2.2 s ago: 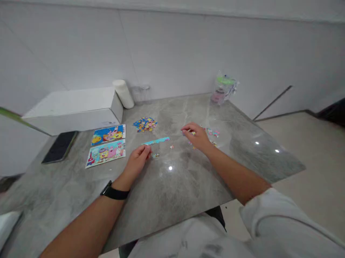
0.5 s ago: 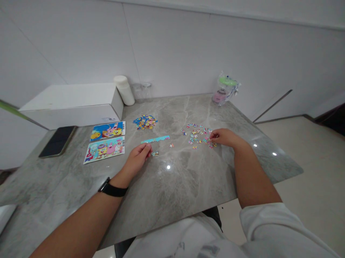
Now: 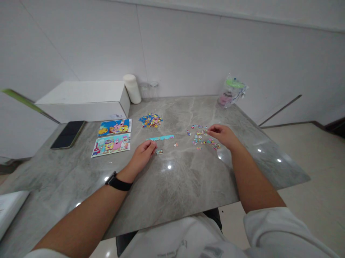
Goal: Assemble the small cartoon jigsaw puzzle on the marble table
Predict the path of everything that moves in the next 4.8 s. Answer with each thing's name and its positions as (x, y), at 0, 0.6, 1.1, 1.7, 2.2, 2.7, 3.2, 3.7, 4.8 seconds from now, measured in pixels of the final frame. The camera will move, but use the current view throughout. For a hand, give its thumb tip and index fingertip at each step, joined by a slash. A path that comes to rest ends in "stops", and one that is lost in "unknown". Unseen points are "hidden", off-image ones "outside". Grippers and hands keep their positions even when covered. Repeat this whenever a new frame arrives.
pale yellow puzzle piece: (206, 132) (160, 141) (160, 145) (159, 144) (160, 143) (168, 138) (171, 147) (167, 152) (167, 151)
left hand: (157, 142)/(156, 149) (160, 146)/(159, 146) (159, 145)/(158, 147) (158, 144)/(157, 149) (159, 146)/(156, 151) (159, 148)/(160, 149) (160, 152)/(162, 149) stops
right hand: (205, 132)/(208, 134) (159, 140)/(162, 142) (158, 146)/(163, 148) (160, 147)/(159, 143) (162, 148)/(159, 145) (170, 139)/(167, 138) (172, 148)/(172, 148) (169, 153)/(168, 153) (170, 148)/(168, 146)

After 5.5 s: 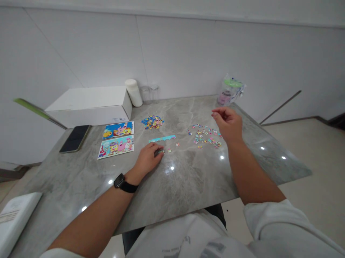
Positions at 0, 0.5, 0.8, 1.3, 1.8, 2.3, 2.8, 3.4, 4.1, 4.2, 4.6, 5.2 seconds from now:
cream patterned puzzle piece: hidden hidden hidden hidden hidden hidden hidden (222, 139) (164, 138) (162, 142) (162, 145) (162, 145)
left hand: (163, 152)/(164, 149) (161, 147)/(161, 154) (162, 148)/(161, 154) (163, 148)/(163, 154) (162, 148)/(162, 154) (163, 148)/(163, 154) (163, 148)/(163, 154) (163, 148)/(163, 154) (159, 144)/(160, 145) stops
right hand: (213, 114)/(211, 113) (216, 135)/(216, 136) (215, 143)/(215, 141) (217, 139)/(218, 139) (213, 140)/(210, 139) (220, 146)/(219, 144) (227, 143)/(223, 142) (224, 142)/(223, 141) (164, 140)/(166, 135) (162, 143)/(163, 138) (163, 148)/(163, 141) (166, 144)/(164, 143)

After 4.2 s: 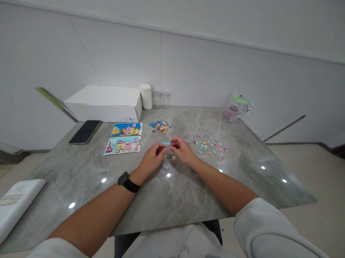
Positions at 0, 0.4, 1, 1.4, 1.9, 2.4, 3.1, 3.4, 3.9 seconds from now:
cream patterned puzzle piece: (169, 146) (169, 149) (169, 149) (169, 150) (169, 153) (169, 156) stops
left hand: (167, 149)/(166, 150) (167, 148)/(166, 152) (168, 149)/(165, 155) (168, 149)/(166, 155) (164, 151)/(166, 152) (166, 159)/(169, 156) stops
right hand: (169, 148)/(170, 143) (170, 152)/(170, 146) (172, 149)/(171, 148) (171, 151)/(169, 150) (172, 154)/(170, 154) (172, 158)/(170, 158) (176, 157)/(173, 153) (176, 158)/(173, 156) (177, 158)/(174, 156)

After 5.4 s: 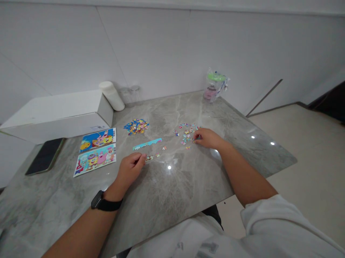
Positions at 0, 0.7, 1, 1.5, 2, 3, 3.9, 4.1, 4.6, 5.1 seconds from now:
pastel multicolored puzzle piece: hidden hidden (193, 140) (179, 138) (147, 149) (145, 152) (152, 149) (153, 156) stops
left hand: (145, 156)/(142, 167) (145, 155)/(142, 165) (144, 155)/(142, 165) (145, 155)/(144, 164) (144, 154)/(146, 152) (144, 153)/(145, 157) (148, 159)/(148, 155) (147, 160)/(148, 155) (148, 161)/(152, 158) (147, 161)/(153, 158)
right hand: (195, 141)/(195, 140) (193, 140)/(192, 138) (194, 142)/(192, 141) (179, 139)/(180, 136) (149, 149)/(147, 140) (148, 155)/(146, 153) (156, 150)/(152, 150) (157, 154)/(154, 155) (155, 158)/(153, 159) (159, 156)/(154, 153)

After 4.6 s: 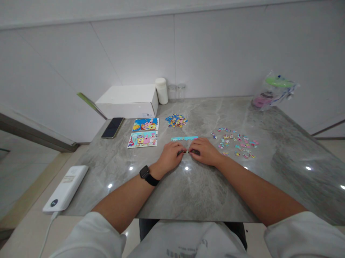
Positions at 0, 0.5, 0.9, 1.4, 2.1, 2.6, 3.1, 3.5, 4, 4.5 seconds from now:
left hand: (183, 153)/(188, 153) (182, 153)/(188, 152) (182, 154)/(189, 152) (182, 154)/(190, 153) (183, 154)/(191, 153) (184, 154)/(190, 148) (184, 154)/(187, 148) (187, 149)/(189, 144) (212, 135)/(214, 133) (213, 138)/(215, 137)
right hand: (190, 153)/(189, 153) (194, 152)/(190, 148) (194, 153)/(191, 151) (195, 152)/(190, 150) (193, 153)/(191, 154) (210, 136)/(204, 133) (246, 131)/(241, 129) (237, 136)/(234, 134) (231, 137)/(227, 137) (232, 135)/(228, 135)

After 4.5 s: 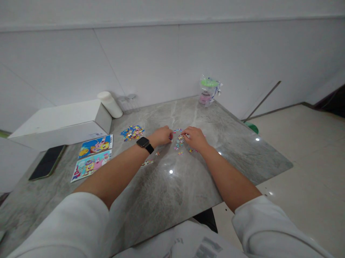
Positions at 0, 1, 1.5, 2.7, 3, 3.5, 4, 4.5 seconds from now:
dark blue and pink puzzle piece: (171, 138) (135, 157) (137, 159) (131, 167) (130, 169) (130, 169) (127, 170) (127, 170)
left hand: (170, 142)/(171, 140) (131, 162)/(132, 155) (130, 159)/(133, 157) (127, 168)/(127, 172) (127, 170)/(128, 166) (129, 171)/(130, 169) (120, 159)/(115, 171) (121, 158)/(118, 170)
right hand: (183, 135)/(181, 136) (135, 157)/(134, 158) (137, 158)/(139, 161) (143, 155)/(140, 158) (143, 155)/(140, 158) (143, 156)/(140, 158) (143, 156)/(138, 159) (162, 119)/(160, 118)

